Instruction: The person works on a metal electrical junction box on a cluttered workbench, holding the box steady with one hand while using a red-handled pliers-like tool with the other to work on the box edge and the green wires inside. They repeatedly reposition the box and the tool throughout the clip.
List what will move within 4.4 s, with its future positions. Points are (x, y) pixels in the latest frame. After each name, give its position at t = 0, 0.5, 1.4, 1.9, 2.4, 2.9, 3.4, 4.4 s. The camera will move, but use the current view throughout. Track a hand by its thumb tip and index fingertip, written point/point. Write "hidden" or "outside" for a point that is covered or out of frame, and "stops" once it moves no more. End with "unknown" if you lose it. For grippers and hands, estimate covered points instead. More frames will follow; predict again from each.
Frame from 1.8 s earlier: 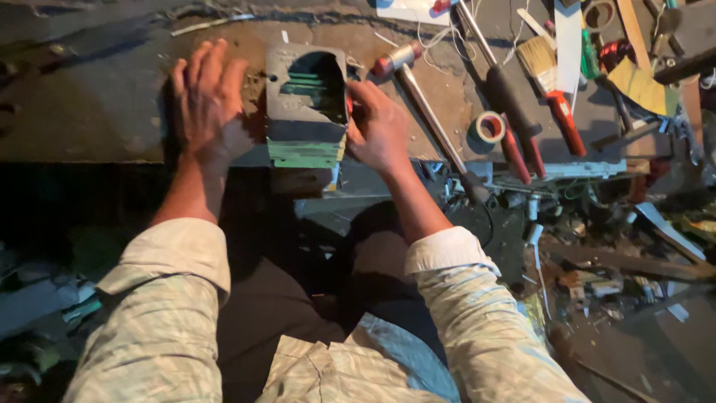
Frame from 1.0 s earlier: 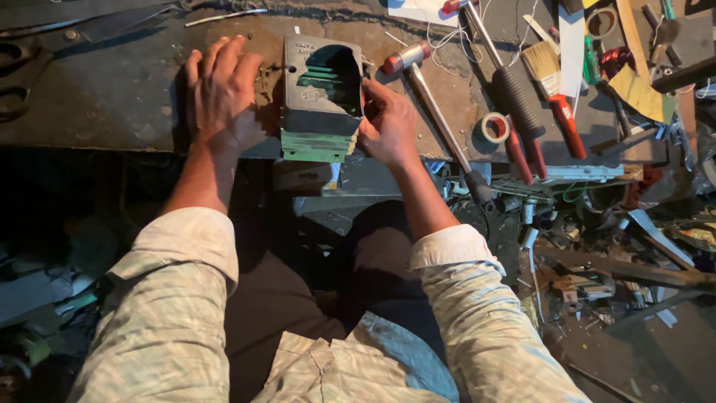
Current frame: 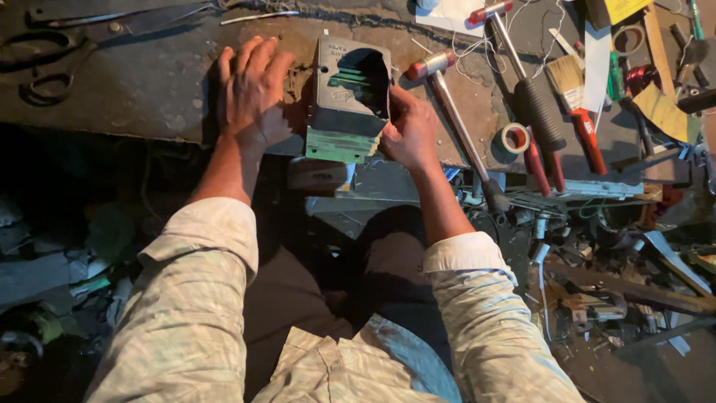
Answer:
left hand: (296, 74)/(294, 48) (286, 74)/(290, 50) (306, 84)/(287, 59) (311, 81)/(288, 56) (312, 79)/(287, 55) (290, 79)/(287, 54) (299, 82)/(286, 55) (299, 76)/(286, 54)

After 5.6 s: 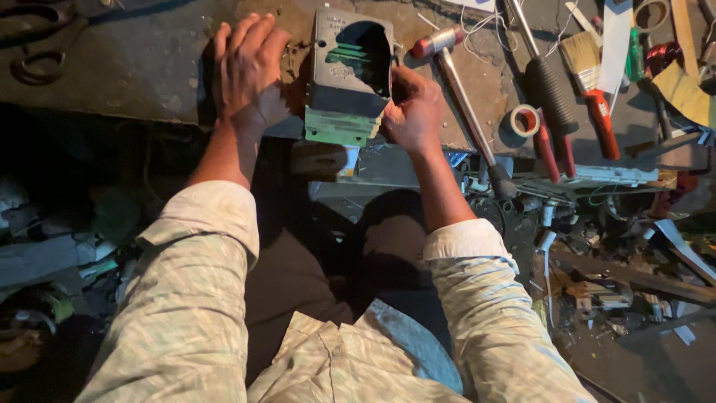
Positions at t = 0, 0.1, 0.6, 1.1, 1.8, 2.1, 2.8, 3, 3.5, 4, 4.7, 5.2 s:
left hand: (295, 62)/(288, 31) (299, 59)/(288, 32) (282, 50)/(287, 30) (289, 61)/(286, 35) (292, 64)/(286, 33) (301, 64)/(286, 34) (293, 53)/(287, 29) (298, 57)/(287, 30) (305, 58)/(286, 33) (298, 56)/(286, 31) stops

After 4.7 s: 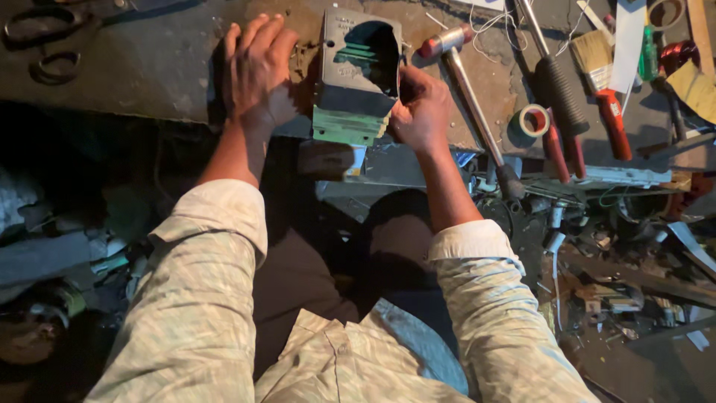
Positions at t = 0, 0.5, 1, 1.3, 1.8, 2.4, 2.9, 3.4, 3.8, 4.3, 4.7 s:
grey-green metal junction box housing: (358, 77) (355, 77) (354, 78) (355, 78) (356, 77) (345, 79) (344, 81) (341, 87) (327, 93) (324, 88) (338, 80)
left hand: (306, 58)/(295, 32) (306, 55)/(296, 31) (315, 62)/(294, 36) (308, 60)/(295, 31) (300, 54)/(299, 43) (307, 74)/(309, 72) (306, 80)/(311, 76) (297, 69)/(314, 82) (273, 78)/(283, 73) (271, 79)/(285, 78) (297, 59)/(307, 72)
right hand: (373, 87)/(393, 86) (376, 88)/(389, 82) (374, 87)/(391, 85) (376, 86)/(391, 85) (377, 86)/(392, 87) (374, 87)/(384, 82) (383, 89)/(380, 76) (389, 81)/(381, 98) (376, 98)/(369, 109) (389, 90)/(372, 105) (380, 69)/(364, 86)

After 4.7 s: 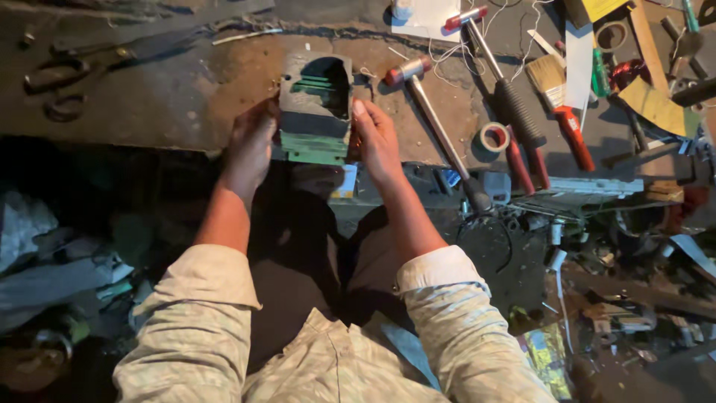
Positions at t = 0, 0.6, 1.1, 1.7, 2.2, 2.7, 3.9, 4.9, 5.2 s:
grey-green metal junction box housing: (317, 109) (332, 100) (327, 98) (331, 97) (333, 96) (327, 96) (323, 100) (312, 99) (316, 98)
left hand: (278, 92)/(289, 103) (287, 85)/(298, 113) (315, 78)/(302, 108) (335, 95)/(302, 111) (332, 96)/(312, 114) (275, 96)/(286, 87) (285, 112)/(295, 113) (281, 140)/(289, 102) (304, 125)/(290, 97)
right hand: (355, 97)/(343, 113) (393, 76)/(367, 95) (355, 81)/(366, 103) (355, 81)/(359, 104) (356, 79)/(358, 102) (375, 96)/(360, 96) (341, 121)/(344, 120) (341, 138)/(349, 103) (331, 135)/(349, 111)

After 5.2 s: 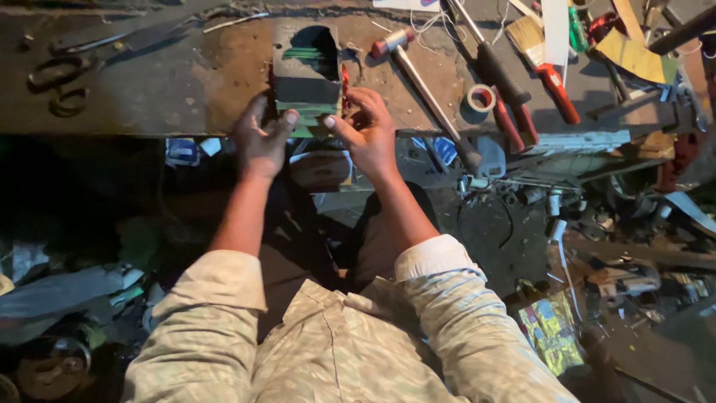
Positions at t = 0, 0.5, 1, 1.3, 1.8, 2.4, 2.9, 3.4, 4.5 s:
grey-green metal junction box housing: (307, 81) (305, 78) (306, 82) (307, 84) (314, 90) (313, 93) (313, 89) (315, 88) (321, 86)
left hand: (298, 107)/(282, 82) (293, 106)/(287, 91) (275, 81)/(280, 89) (282, 92)/(288, 99) (285, 88)/(291, 102) (287, 102)/(292, 106) (288, 92)/(290, 100) (285, 96)/(287, 97) (290, 92)/(291, 94)
right hand: (324, 116)/(340, 91) (325, 114)/(336, 87) (336, 82)/(335, 82) (334, 77)/(341, 91) (346, 95)/(346, 91) (344, 95)/(343, 90) (348, 91)/(354, 94) (342, 89)/(339, 71) (340, 83)/(341, 63)

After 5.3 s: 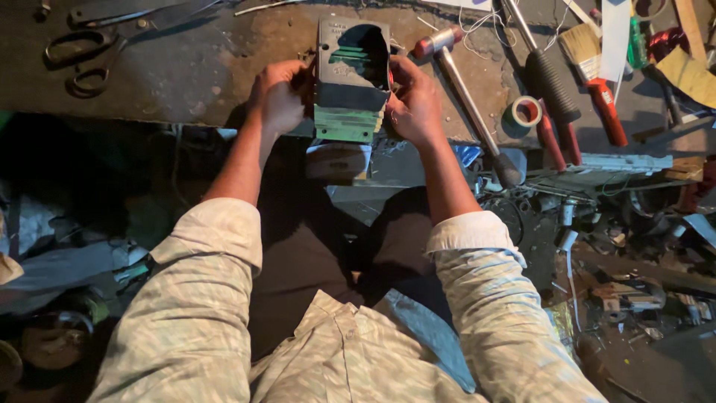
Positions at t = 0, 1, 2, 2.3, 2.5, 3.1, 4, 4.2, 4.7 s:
grey-green metal junction box housing: (351, 81) (352, 80) (349, 80) (347, 80) (345, 87) (337, 89) (341, 89) stops
left hand: (315, 82)/(316, 83) (313, 80)/(316, 76) (311, 82)/(312, 80) (310, 81)/(304, 75) (308, 85)/(311, 58) (314, 72)/(292, 70) (288, 49)/(299, 24) (286, 55)/(297, 32) (296, 55)/(294, 36)
right hand: (366, 82)/(373, 55) (367, 78)/(371, 56) (363, 78)/(370, 54) (361, 81)/(370, 56) (370, 81)/(375, 51) (370, 88)/(376, 65) (371, 89)/(375, 69) (371, 90)/(373, 75) (371, 87)/(375, 69)

